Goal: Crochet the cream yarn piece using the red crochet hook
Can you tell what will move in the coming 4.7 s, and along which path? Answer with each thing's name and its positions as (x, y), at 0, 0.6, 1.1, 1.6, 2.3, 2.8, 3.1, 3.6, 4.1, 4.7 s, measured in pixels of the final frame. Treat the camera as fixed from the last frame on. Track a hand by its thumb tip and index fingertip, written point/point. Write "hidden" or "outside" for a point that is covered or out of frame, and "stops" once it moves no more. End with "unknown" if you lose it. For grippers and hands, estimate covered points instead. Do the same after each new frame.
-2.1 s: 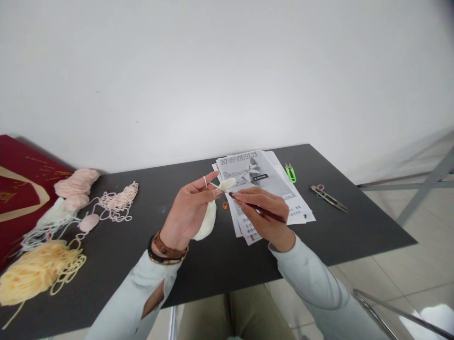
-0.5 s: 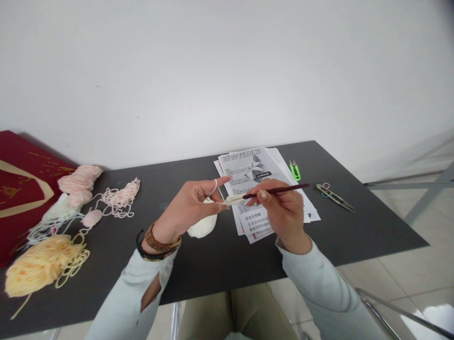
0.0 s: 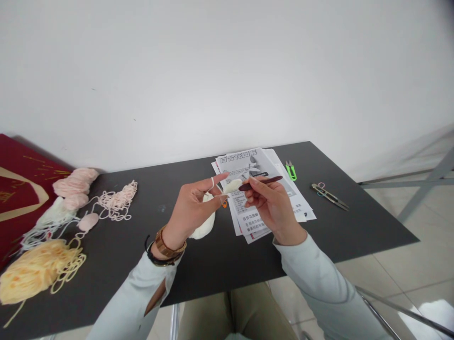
red crochet hook: (255, 184) (244, 189) (245, 188) (247, 187) (256, 186) (250, 186) (258, 184) (255, 185) (257, 184) (250, 186)
cream crochet piece: (233, 186) (232, 188) (216, 197) (213, 196) (223, 197) (231, 194) (227, 194) (225, 198) (222, 188) (221, 189)
left hand: (227, 196)/(229, 194) (220, 196)/(236, 178) (223, 198)/(234, 170) (223, 196)/(226, 172) (229, 193)/(230, 173) (230, 191)/(215, 169) (230, 193)/(227, 172) (227, 192)/(232, 193) (229, 189)/(220, 168) (227, 190)/(216, 169)

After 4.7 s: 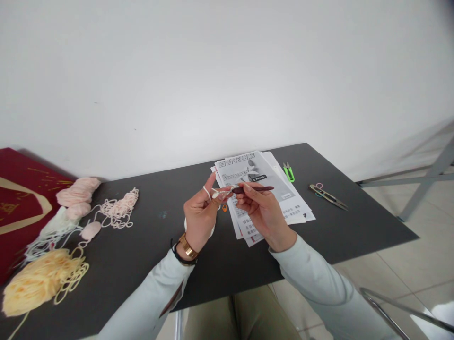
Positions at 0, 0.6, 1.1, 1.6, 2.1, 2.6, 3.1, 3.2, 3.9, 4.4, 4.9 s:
red crochet hook: (248, 190) (237, 207) (248, 200) (250, 193) (254, 192) (256, 192) (260, 195) (261, 195) (269, 203) (270, 201) (263, 192)
cream crochet piece: (220, 194) (222, 193) (222, 191) (216, 188) (219, 191) (218, 191) (218, 197) (218, 198) (220, 205) (220, 208) (223, 207)
left hand: (225, 194)/(214, 175) (216, 188)/(212, 171) (213, 188)/(217, 174) (217, 190)/(212, 169) (220, 195)/(213, 171) (220, 196)/(214, 172) (218, 196)/(217, 176) (219, 198)/(219, 177) (222, 205)/(227, 185) stops
right hand: (244, 185)/(241, 185) (234, 220)/(219, 212) (239, 200)/(239, 194) (247, 190)/(243, 185) (250, 190)/(248, 185) (254, 190)/(251, 185) (257, 193)/(256, 189) (259, 195)/(257, 192) (262, 202)/(259, 203) (265, 202)/(261, 200) (263, 187)/(257, 189)

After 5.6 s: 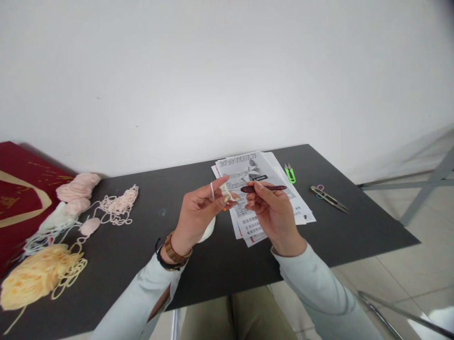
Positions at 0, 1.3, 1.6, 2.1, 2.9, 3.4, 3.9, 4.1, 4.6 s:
cream crochet piece: (228, 194) (231, 199) (233, 201) (232, 202) (232, 203) (233, 203) (234, 201) (233, 202) (233, 198)
left hand: (229, 198)/(228, 177) (234, 199)/(232, 186) (235, 200)/(233, 187) (237, 203)/(235, 190) (237, 206)/(235, 192) (237, 207)/(236, 192) (236, 200)/(234, 188) (235, 203)/(237, 188) (228, 199)/(242, 188)

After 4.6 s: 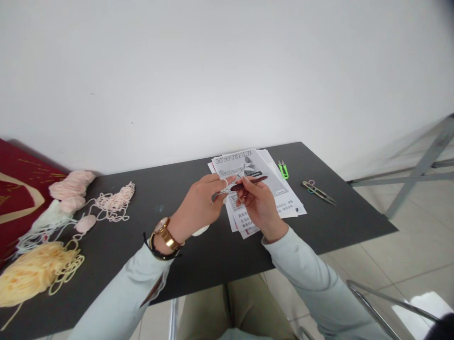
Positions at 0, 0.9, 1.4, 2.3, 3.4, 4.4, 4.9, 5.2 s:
cream crochet piece: (229, 192) (237, 202) (235, 215) (230, 201) (218, 198) (228, 194) (232, 192) (227, 193)
left hand: (224, 192)/(237, 182) (225, 200)/(235, 200) (220, 189)/(216, 191) (231, 195)/(223, 167) (222, 195)/(226, 174) (234, 194)/(228, 162) (231, 188)/(230, 170) (227, 193)/(231, 174)
right hand: (243, 178)/(239, 183) (244, 175)/(243, 182) (237, 184)/(238, 194) (247, 180)/(242, 182) (229, 196)/(231, 189) (235, 187)/(232, 184) (240, 180)/(236, 179) (236, 183)/(237, 183)

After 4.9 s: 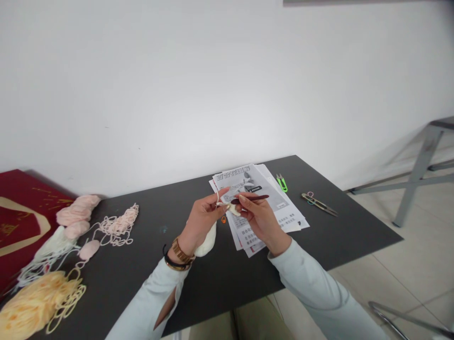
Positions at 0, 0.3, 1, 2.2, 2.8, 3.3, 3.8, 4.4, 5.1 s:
cream crochet piece: (233, 210) (229, 211) (229, 210) (226, 211) (224, 221) (222, 228) (231, 217) stops
left hand: (232, 206)/(230, 188) (229, 211)/(231, 192) (226, 206)/(216, 184) (220, 207)/(216, 186) (220, 216)/(220, 190) (219, 221)/(223, 197) (230, 214)/(228, 196) (232, 212)/(228, 194) (227, 214)/(229, 200)
right hand: (240, 197)/(237, 196) (236, 200)/(237, 200) (239, 197)/(239, 197) (239, 203)/(240, 199) (245, 203)/(246, 201) (247, 201)/(244, 202) (238, 199)/(237, 198) (233, 202)/(234, 199) (231, 208)/(232, 204)

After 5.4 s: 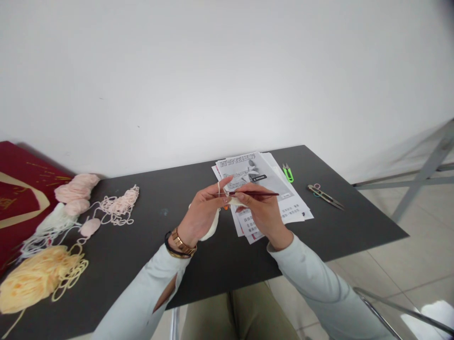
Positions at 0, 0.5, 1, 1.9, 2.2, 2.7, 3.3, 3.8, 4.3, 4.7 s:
red crochet hook: (250, 194) (253, 189) (258, 189) (254, 190) (261, 197) (254, 193) (250, 192) (244, 182) (239, 181) (238, 180)
cream crochet piece: (234, 201) (230, 201) (229, 199) (229, 199) (229, 198) (225, 204) (234, 204) (234, 198) (229, 201) (230, 200)
left hand: (232, 198)/(232, 178) (231, 197)/(232, 176) (228, 202)/(228, 175) (226, 204)/(225, 177) (228, 203)/(223, 175) (219, 204)/(227, 172) (234, 204)/(237, 183) (226, 195)/(228, 175) (220, 194)/(221, 169) (219, 194)/(219, 168)
right hand: (237, 194)/(238, 191) (245, 187)/(244, 186) (253, 186)/(249, 184) (251, 186)/(245, 185) (249, 192)/(249, 188) (248, 190)/(242, 189) (237, 192)/(235, 194) (233, 199)/(230, 197) (242, 201)/(237, 190) (243, 203)/(237, 189)

